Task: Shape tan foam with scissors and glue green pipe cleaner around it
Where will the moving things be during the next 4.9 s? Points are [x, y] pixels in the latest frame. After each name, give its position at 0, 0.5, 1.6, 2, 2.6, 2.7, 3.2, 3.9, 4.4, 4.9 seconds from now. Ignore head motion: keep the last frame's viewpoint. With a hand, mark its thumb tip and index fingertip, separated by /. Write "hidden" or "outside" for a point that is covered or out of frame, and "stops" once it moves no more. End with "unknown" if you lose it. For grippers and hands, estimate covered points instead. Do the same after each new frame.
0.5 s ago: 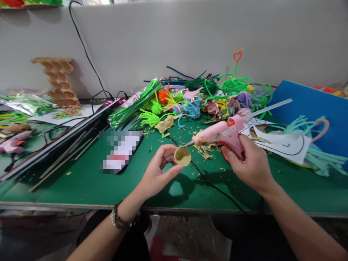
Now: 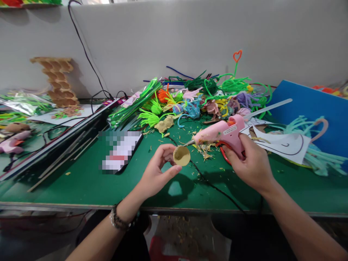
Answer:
tan cone-shaped cup: [182, 156] [181, 155] [180, 155] [179, 154] [178, 153] [178, 152] [176, 151] stops
left hand: [182, 166]/[177, 152] [181, 165]/[175, 151] [181, 164]/[175, 150] [179, 163]/[174, 150] [179, 162]/[173, 148] [179, 163]/[173, 148] [178, 162]/[172, 147] stops

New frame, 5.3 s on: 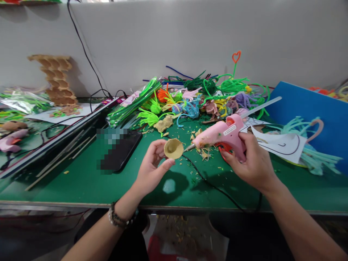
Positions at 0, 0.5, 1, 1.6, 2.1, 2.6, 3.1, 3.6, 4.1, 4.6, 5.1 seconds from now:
tan cone-shaped cup: [173, 149] [174, 149] [174, 149] [174, 150] [175, 151] [175, 152] [177, 153] [179, 158] [182, 162] stops
left hand: [175, 159]/[169, 145] [176, 159]/[169, 145] [175, 159]/[170, 145] [175, 160]/[171, 146] [177, 162]/[172, 147] [177, 163]/[173, 148] [178, 164]/[174, 149] [178, 163]/[178, 153] [180, 166]/[181, 159] stops
right hand: [222, 151]/[230, 137] [224, 150]/[227, 134] [225, 150]/[228, 133] [228, 148]/[232, 129] [229, 147]/[232, 129] [230, 146]/[234, 127] [229, 146]/[232, 129] [220, 151]/[234, 129] [216, 154]/[228, 131] [220, 153]/[228, 131] [222, 152]/[227, 131]

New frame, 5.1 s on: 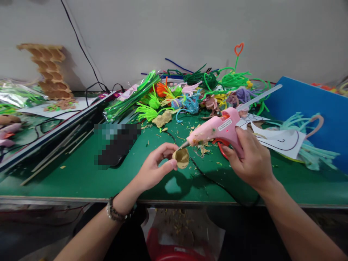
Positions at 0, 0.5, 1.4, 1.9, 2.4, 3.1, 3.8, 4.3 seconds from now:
pink hot glue gun: [220, 128] [222, 127] [224, 126] [225, 125] [227, 123] [223, 128] [215, 131] [215, 131]
tan cone-shaped cup: [181, 158] [181, 157] [181, 156] [181, 155] [180, 154] [175, 146] stops
left hand: [179, 160]/[180, 153] [178, 161]/[179, 153] [179, 161]/[180, 151] [179, 161]/[179, 150] [181, 163]/[177, 148] [178, 156]/[170, 143] stops
right hand: [222, 147]/[228, 126] [223, 145]/[230, 123] [225, 143]/[232, 123] [227, 142]/[234, 122] [228, 141]/[235, 121] [219, 148]/[229, 127] [216, 151]/[222, 131] [219, 149]/[222, 131]

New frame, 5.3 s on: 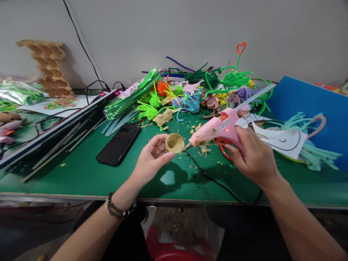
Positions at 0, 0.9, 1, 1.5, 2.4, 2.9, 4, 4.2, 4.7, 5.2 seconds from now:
pink hot glue gun: [220, 128] [224, 126] [230, 124] [246, 113] [238, 125] [233, 125] stops
tan cone-shaped cup: [198, 127] [198, 127] [198, 127] [198, 127] [198, 127] hidden [190, 142] [188, 145] [192, 137] [192, 138]
right hand: [226, 146]/[228, 125] [230, 143]/[232, 124] [228, 143]/[235, 124] [249, 129]/[250, 116] [245, 133]/[250, 128] [193, 128]/[193, 124] [192, 146]/[192, 145] [191, 149]/[182, 144] [194, 142]/[193, 138] [197, 138]/[197, 135]

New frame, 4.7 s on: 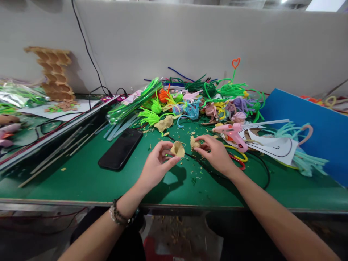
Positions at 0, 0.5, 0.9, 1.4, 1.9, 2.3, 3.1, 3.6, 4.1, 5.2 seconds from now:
tan cone-shaped cup: [177, 149] [176, 150] [179, 153] [180, 154] [180, 155] [181, 154] [183, 158] [183, 159] stops
tan cone-shaped cup: [194, 143] [196, 144] [191, 151] [188, 153] [187, 153] [189, 152] [192, 157] [193, 158] [193, 159] [190, 160]
left hand: [181, 157]/[174, 147] [181, 157]/[172, 149] [185, 162]/[176, 152] [186, 164]/[177, 152] [186, 165]/[179, 152] [182, 161]/[179, 152] [184, 165]/[182, 154] [184, 167]/[183, 157] [184, 167]/[183, 158] [185, 170]/[180, 162]
right hand: [195, 147]/[193, 143] [199, 144]/[198, 141] [196, 157]/[193, 153] [195, 158]/[191, 155] [196, 160]/[191, 156] [198, 159]/[194, 156] [196, 163]/[196, 156] [196, 165]/[194, 157] [197, 167]/[196, 159] [196, 168]/[193, 163]

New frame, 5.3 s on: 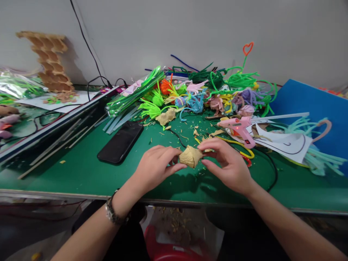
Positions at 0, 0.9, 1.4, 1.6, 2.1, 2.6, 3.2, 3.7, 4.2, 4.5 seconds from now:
tan cone-shaped cup: [185, 157] [187, 164] [187, 162] [186, 162] [186, 164] [185, 161] [182, 164] [181, 166] [182, 164] [183, 162]
tan cone-shaped cup: [196, 156] [197, 162] [198, 161] [197, 163] [196, 163] [195, 159] [191, 163] [191, 166] [191, 163] [193, 161]
left hand: [189, 166]/[180, 158] [194, 176]/[173, 169] [192, 172]/[174, 167] [190, 172]/[172, 167] [191, 177]/[174, 169] [188, 167]/[176, 162] [187, 174]/[170, 170] [186, 177]/[169, 173] [187, 175]/[170, 171] [187, 172]/[171, 169]
right hand: [201, 161]/[198, 153] [200, 163]/[201, 159] [201, 164]/[201, 160] [200, 165]/[202, 159] [199, 164]/[200, 159] [197, 162]/[200, 157] [192, 165]/[194, 161] [193, 168]/[193, 162] [193, 165]/[194, 161] [194, 163]/[196, 158]

